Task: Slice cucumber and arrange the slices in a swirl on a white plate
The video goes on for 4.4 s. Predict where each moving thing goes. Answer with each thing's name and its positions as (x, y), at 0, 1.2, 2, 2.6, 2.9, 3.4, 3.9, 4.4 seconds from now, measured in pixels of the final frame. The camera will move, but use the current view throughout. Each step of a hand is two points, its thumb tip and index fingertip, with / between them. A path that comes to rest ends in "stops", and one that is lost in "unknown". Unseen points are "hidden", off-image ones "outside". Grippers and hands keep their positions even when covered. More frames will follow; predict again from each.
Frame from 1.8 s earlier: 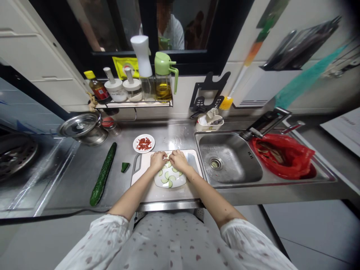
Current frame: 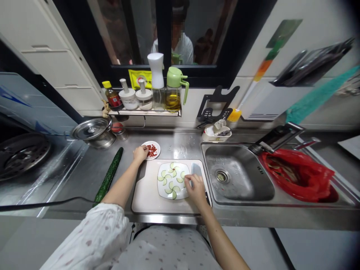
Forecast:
small red chili piece: hidden hidden (164, 153) (177, 164) (178, 167) (176, 169) (180, 174) (182, 175)
left hand: (148, 149)/(148, 150) (150, 152)/(149, 153) (165, 154)/(163, 153) (177, 168)/(176, 161) (178, 171)/(179, 163) (177, 172)/(177, 167) (180, 176)/(181, 172) (181, 177)/(182, 174)
right hand: (187, 179)/(184, 178) (182, 182)/(179, 183) (182, 175)/(179, 176) (179, 167)/(177, 167) (179, 170)/(178, 170) (186, 175)/(185, 176) (185, 178)/(185, 179) (185, 178)/(184, 178)

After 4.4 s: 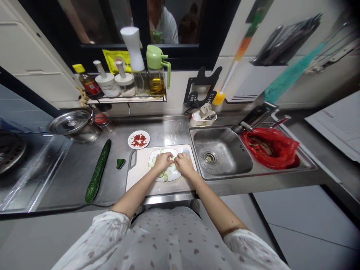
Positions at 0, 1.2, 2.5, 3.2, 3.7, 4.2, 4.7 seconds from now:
small red chili piece: hidden hidden hidden hidden (136, 138) (147, 144) (160, 153)
left hand: (172, 161)/(173, 158) (171, 161)/(173, 158) (133, 142)/(134, 140) (136, 141)/(136, 141) (139, 137)/(137, 138) (148, 143)/(148, 143) (158, 155)/(159, 153)
right hand: (176, 161)/(175, 162) (176, 159)/(176, 161) (169, 171)/(168, 172) (171, 172)/(170, 173) (170, 171)/(169, 173) (170, 165)/(168, 167) (165, 153)/(163, 154)

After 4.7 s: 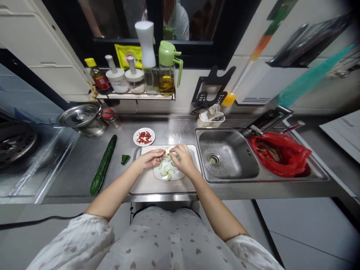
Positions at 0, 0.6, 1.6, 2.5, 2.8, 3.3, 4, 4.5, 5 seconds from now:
small red chili piece: (165, 152) (167, 155) (167, 170) stops
left hand: (164, 154)/(164, 152) (165, 156)/(166, 155) (164, 170)/(165, 169) (166, 172)/(165, 171) (166, 172)/(165, 171) (165, 171)/(165, 170) (141, 145)/(142, 144) (140, 138)/(141, 136) (140, 139)/(141, 138)
right hand: (171, 153)/(169, 153) (169, 155)/(167, 155) (170, 170)/(170, 172) (169, 171)/(169, 173) (171, 169)/(171, 171) (170, 170)/(171, 172) (178, 167)/(176, 168) stops

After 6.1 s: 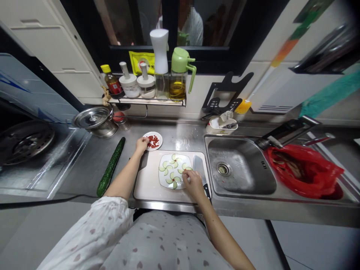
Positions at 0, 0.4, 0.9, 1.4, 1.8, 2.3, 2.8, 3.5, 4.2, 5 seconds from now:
small red chili piece: (148, 140) (154, 144) (163, 155) (166, 160) (166, 161) (167, 166) (165, 167) stops
left hand: (150, 137)/(149, 140) (155, 141)/(153, 144) (162, 154)/(161, 156) (165, 161)/(164, 162) (165, 162)/(164, 164) (163, 164)/(162, 164) (162, 166)/(162, 165) (163, 167)/(163, 166) (163, 167)/(163, 166) (159, 169)/(157, 165)
right hand: (184, 175)/(182, 176) (182, 171)/(180, 173) (174, 161)/(172, 163) (168, 162)/(167, 163) (167, 164)/(167, 164) (169, 165)/(169, 167) (168, 166)/(168, 168) (168, 167)/(168, 168) (168, 166)/(168, 168) (189, 176)/(186, 176)

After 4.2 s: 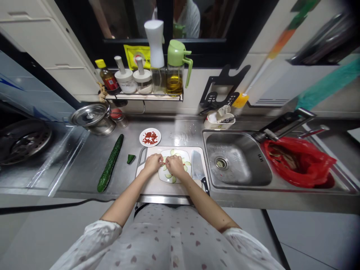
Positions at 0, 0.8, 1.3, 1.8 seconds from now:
left hand: (162, 163)/(162, 161) (158, 165)/(157, 160) (163, 175)/(160, 170) (164, 175)/(159, 171)
right hand: (167, 161)/(167, 163) (188, 170)/(185, 171) (188, 180)/(189, 173) (191, 178)/(189, 173)

